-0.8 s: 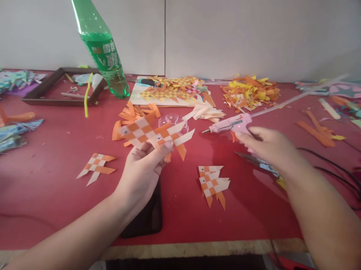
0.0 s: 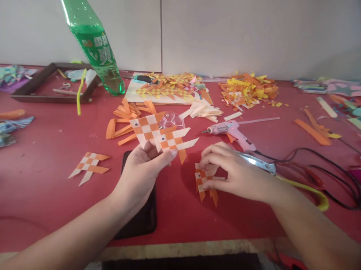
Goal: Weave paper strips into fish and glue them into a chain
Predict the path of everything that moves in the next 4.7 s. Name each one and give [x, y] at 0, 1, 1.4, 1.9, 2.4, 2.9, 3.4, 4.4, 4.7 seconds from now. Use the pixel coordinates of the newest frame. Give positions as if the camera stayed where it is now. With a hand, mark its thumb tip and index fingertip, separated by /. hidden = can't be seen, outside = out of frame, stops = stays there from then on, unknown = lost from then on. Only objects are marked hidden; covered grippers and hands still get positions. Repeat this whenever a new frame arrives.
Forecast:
chain of woven paper fish: [159, 135] [169, 143] [171, 145] [171, 147] [172, 150] [171, 151] [170, 148] [168, 145] [163, 139]
orange and white woven paper fish: [207, 181] [201, 166] [202, 167] [201, 166] [202, 164] [201, 166] [200, 168] [198, 166] [193, 161]
left hand: [177, 148]/[169, 144] [188, 159]/[182, 147] [190, 161]/[184, 153] [193, 162]/[186, 154] [196, 165]/[195, 154] [198, 170]/[199, 157] [198, 166]/[196, 153] [194, 162]/[188, 149] [195, 163]/[192, 154]
right hand: [201, 184]/[204, 175] [200, 169]/[214, 153] [200, 166]/[213, 153] [200, 166]/[213, 153] [199, 163]/[214, 154] [199, 168]/[214, 157] [200, 167]/[208, 153] [201, 166]/[203, 154] [198, 163]/[203, 154]

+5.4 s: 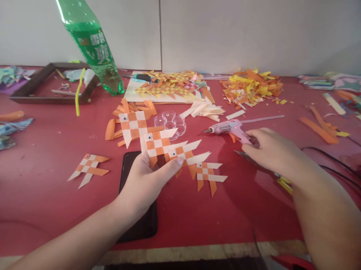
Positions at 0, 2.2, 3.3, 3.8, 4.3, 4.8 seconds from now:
pink hot glue gun: [233, 127] [237, 178] [234, 180] [234, 182] [234, 173] [232, 129]
chain of woven paper fish: [153, 141] [136, 130] [140, 130] [138, 130] [136, 130] [140, 131]
orange and white woven paper fish: [180, 154] [164, 141] [165, 143] [165, 144] [163, 142] [163, 140]
left hand: [185, 154]/[183, 150] [171, 147]/[163, 139] [173, 148]/[164, 132] [170, 148]/[164, 139] [169, 147]/[162, 133] [169, 147]/[162, 128]
right hand: [246, 142]/[244, 140] [224, 166]/[227, 170] [226, 170]/[229, 173] [227, 172]/[231, 175] [226, 165]/[229, 164] [236, 133]/[240, 138]

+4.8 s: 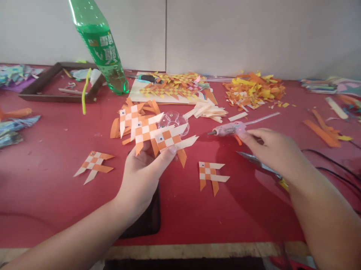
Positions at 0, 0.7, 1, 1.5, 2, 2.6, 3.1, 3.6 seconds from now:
chain of woven paper fish: [147, 129] [157, 132] [158, 132] [164, 137] [165, 137] [165, 137] [170, 142] [174, 142]
orange and white woven paper fish: [169, 139] [178, 143] [180, 146] [185, 149] [187, 151] [186, 154] [191, 160] [193, 162]
orange and white woven paper fish: [208, 172] [218, 173] [214, 168] [208, 167] [207, 163] [206, 165] [208, 168] [209, 171]
left hand: [175, 146]/[167, 127] [184, 149]/[182, 142] [186, 150]/[184, 142] [190, 155]/[188, 146] [193, 157]/[189, 149] [199, 161]/[192, 152] [202, 169]/[200, 161] [205, 173]/[198, 164]
right hand: [239, 134]/[243, 139] [208, 173]/[213, 176] [208, 173]/[214, 159] [204, 168]/[209, 168] [204, 165]/[210, 166] [201, 166]/[209, 171] [203, 169]/[205, 172] [206, 172]/[207, 175]

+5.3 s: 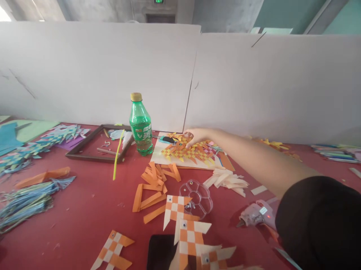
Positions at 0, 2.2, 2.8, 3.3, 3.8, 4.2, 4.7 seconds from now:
chain of woven paper fish: hidden hidden hidden [204, 240] [217, 261] [220, 264] [220, 264]
orange and white woven paper fish: hidden hidden hidden [211, 250] [220, 261] [222, 265] outside
small blue and silver tube: hidden [185, 139] [185, 133] [202, 139] [261, 233] outside outside
right hand: [186, 140]/[184, 137] [180, 138]/[180, 136] [178, 126]/[180, 123] [196, 126]/[192, 126] [251, 212]/[242, 201] outside outside

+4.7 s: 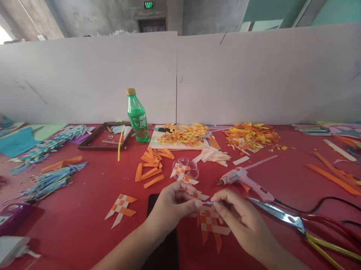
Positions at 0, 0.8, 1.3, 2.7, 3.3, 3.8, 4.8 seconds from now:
small blue and silver tube: [210, 203] [208, 212] [209, 217] [210, 223] [208, 222] [213, 225] [210, 220]
left hand: [205, 203]/[194, 194] [207, 211]/[202, 212] [209, 217]/[204, 209] [204, 233]/[197, 228] [205, 225]/[195, 221] [213, 230]/[210, 242] [206, 226]/[204, 237]
right hand: [214, 203]/[213, 211] [215, 215]/[210, 215] [219, 215]/[209, 215] [215, 224]/[213, 231] [213, 225]/[213, 231] [214, 221]/[220, 233] [208, 224]/[210, 224]

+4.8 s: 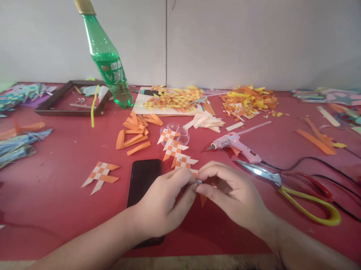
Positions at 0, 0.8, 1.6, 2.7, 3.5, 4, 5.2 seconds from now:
small blue and silver tube: [199, 182] [199, 179] hidden [200, 186] [199, 182] [199, 181] [187, 172]
left hand: [194, 188]/[191, 198] [188, 185]/[189, 195] [190, 196]/[190, 207] [192, 190]/[194, 197] [193, 184]/[194, 192] [193, 183]/[194, 191] [185, 166]/[183, 177]
right hand: [197, 185]/[199, 185] [210, 179]/[207, 171] [202, 187]/[201, 194] [204, 185]/[204, 191] [206, 182]/[200, 184] [202, 177]/[201, 186] [213, 173]/[213, 186]

